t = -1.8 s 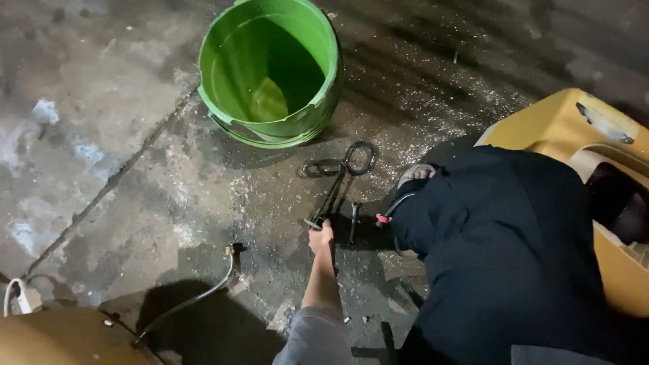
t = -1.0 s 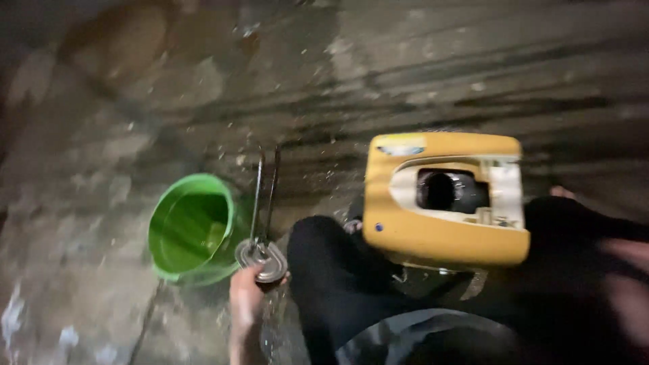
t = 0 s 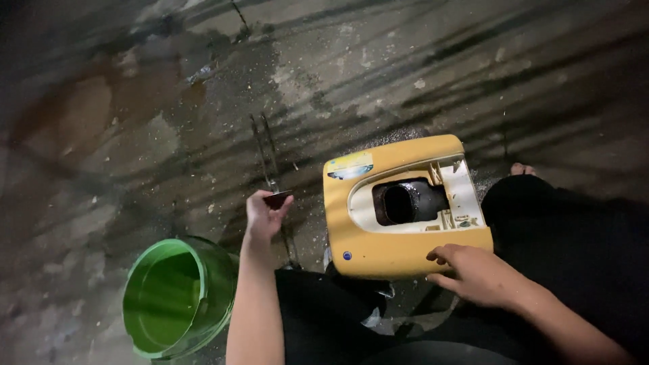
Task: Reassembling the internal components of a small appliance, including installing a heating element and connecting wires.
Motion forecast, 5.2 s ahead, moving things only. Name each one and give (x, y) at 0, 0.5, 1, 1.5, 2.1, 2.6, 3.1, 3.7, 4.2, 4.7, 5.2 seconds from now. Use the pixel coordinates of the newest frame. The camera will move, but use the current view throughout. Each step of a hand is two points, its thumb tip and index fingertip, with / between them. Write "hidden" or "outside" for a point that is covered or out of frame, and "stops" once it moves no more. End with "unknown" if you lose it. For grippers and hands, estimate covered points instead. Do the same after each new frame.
metal heating element with oval flange: (269, 165) (304, 126) (411, 147) (398, 203) (398, 221) (379, 203) (395, 207) (392, 209) (391, 226) (388, 227) (396, 208)
left hand: (272, 200)/(272, 195) (303, 182)/(308, 182) (390, 206)/(360, 185) (398, 236)/(383, 200) (402, 251)/(399, 220) (368, 236)/(370, 242) (383, 241)/(386, 253) (388, 250)/(394, 259) (393, 258)/(399, 266) (385, 225)/(390, 221) (386, 201)/(393, 194)
right hand: (430, 280)/(430, 258) (351, 221)/(347, 198) (408, 125)/(410, 140) (394, 188)/(382, 204) (398, 216)/(395, 233) (452, 184)/(448, 178) (466, 186)/(458, 184) (469, 185)/(460, 184) (469, 189)/(462, 187) (477, 189)/(470, 188) (476, 191)/(474, 186)

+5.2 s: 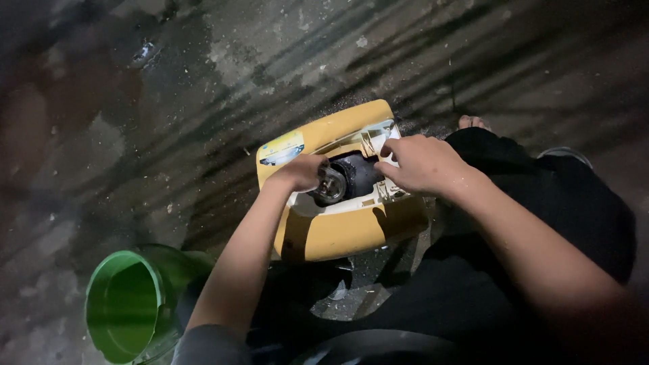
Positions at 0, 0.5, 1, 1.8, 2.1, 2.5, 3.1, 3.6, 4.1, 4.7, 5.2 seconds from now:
metal heating element with oval flange: (329, 186) (330, 182) (332, 185) (332, 182) (333, 181) (328, 179) (325, 178) (322, 175) (336, 176) (328, 172) (332, 176)
left hand: (316, 180)/(325, 171) (319, 180)/(326, 163) (324, 179)/(327, 168) (324, 176)/(321, 163) (330, 176)/(323, 165) (318, 168)/(322, 162) (319, 167)/(322, 161) (310, 168)/(311, 160) (327, 168)/(326, 164) (316, 164)/(320, 164) (318, 169)/(322, 166)
right hand: (381, 163)/(385, 156) (376, 169)/(379, 160) (346, 186)/(348, 176) (339, 186)/(344, 188) (338, 185)/(342, 187) (333, 184)/(338, 187) (332, 182)/(336, 187) (332, 175)/(333, 181) (341, 191)/(343, 182) (333, 167)/(337, 152) (343, 180)/(342, 171)

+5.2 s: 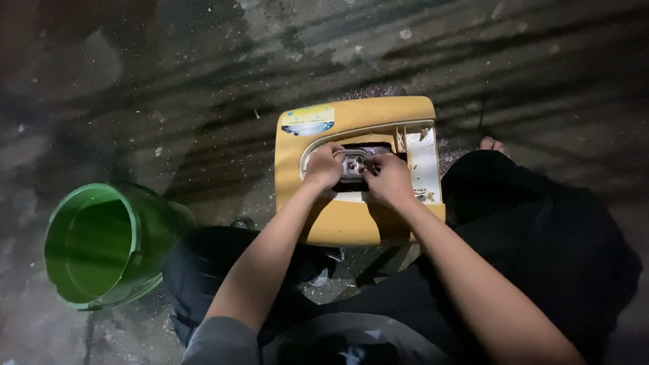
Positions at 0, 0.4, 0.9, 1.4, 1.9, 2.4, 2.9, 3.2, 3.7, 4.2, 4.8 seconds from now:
left hand: (340, 154)/(344, 152) (343, 155)/(346, 152) (335, 163)/(336, 160) (335, 163)/(338, 158) (336, 164)/(341, 158) (338, 159)/(344, 154) (341, 159)/(343, 152) (344, 163)/(342, 160) (339, 167)/(337, 167) (340, 179)/(346, 182) (349, 176)/(340, 165)
right hand: (365, 173)/(365, 163) (367, 172)/(371, 158) (365, 170)/(371, 161) (364, 172)/(370, 164) (363, 173)/(371, 165) (364, 174)/(369, 172) (373, 156)/(372, 152) (374, 161)/(371, 158) (369, 161)/(365, 155) (368, 158)/(373, 155) (363, 168)/(366, 171)

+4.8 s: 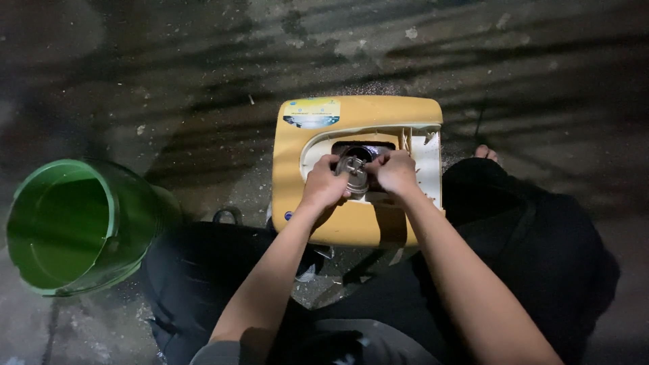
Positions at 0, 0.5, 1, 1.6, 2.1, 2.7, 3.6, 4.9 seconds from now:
left hand: (353, 175)/(343, 162) (346, 162)/(346, 157) (345, 160)/(346, 153) (351, 161)/(348, 160) (345, 161)/(341, 165) (344, 161)/(339, 157) (358, 156)/(362, 141) (354, 156)/(356, 146)
right hand: (365, 167)/(367, 171) (371, 170)/(374, 163) (371, 173)/(373, 165) (372, 174)/(373, 167) (371, 170)/(371, 166) (353, 176)/(361, 181) (365, 188)/(370, 183) (371, 169)/(368, 152)

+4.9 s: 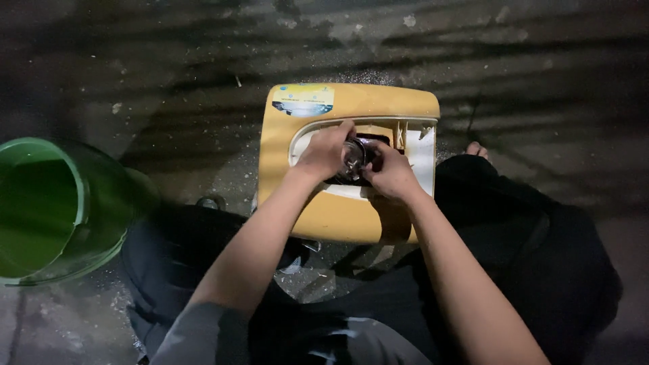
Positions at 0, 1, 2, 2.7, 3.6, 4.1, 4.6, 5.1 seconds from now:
left hand: (349, 148)/(351, 138) (335, 150)/(342, 142) (337, 159)/(332, 149) (344, 168)/(336, 157) (340, 161)/(336, 156) (340, 159)/(338, 154) (346, 137)/(348, 127) (351, 135)/(359, 130)
right hand: (366, 164)/(364, 145) (357, 172)/(360, 161) (367, 151)/(367, 144) (362, 156)/(367, 151) (360, 153)/(367, 151) (361, 154)/(365, 157) (354, 169)/(359, 178) (353, 165)/(360, 139)

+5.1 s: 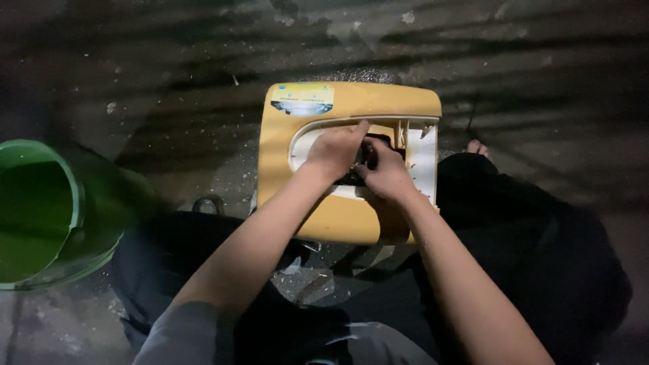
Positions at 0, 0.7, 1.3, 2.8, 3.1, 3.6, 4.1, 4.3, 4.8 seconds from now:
metal heating element with oval flange: (358, 160) (348, 158) (350, 160) (345, 165) (344, 162) (348, 155) (345, 156) (341, 161) (344, 168)
left hand: (351, 135)/(360, 130) (347, 160)/(334, 152) (351, 150)/(346, 144) (352, 151)/(346, 148) (350, 155)/(344, 147) (341, 147)/(335, 149) (349, 140)/(345, 141) (351, 149)/(347, 149) (352, 161)/(351, 147)
right hand: (354, 166)/(361, 139) (359, 158)/(361, 138) (358, 167)/(361, 140) (358, 169)/(358, 153) (356, 158)/(354, 143) (358, 147)/(354, 132) (363, 152)/(358, 145) (357, 155)/(359, 155) (348, 177)/(356, 176)

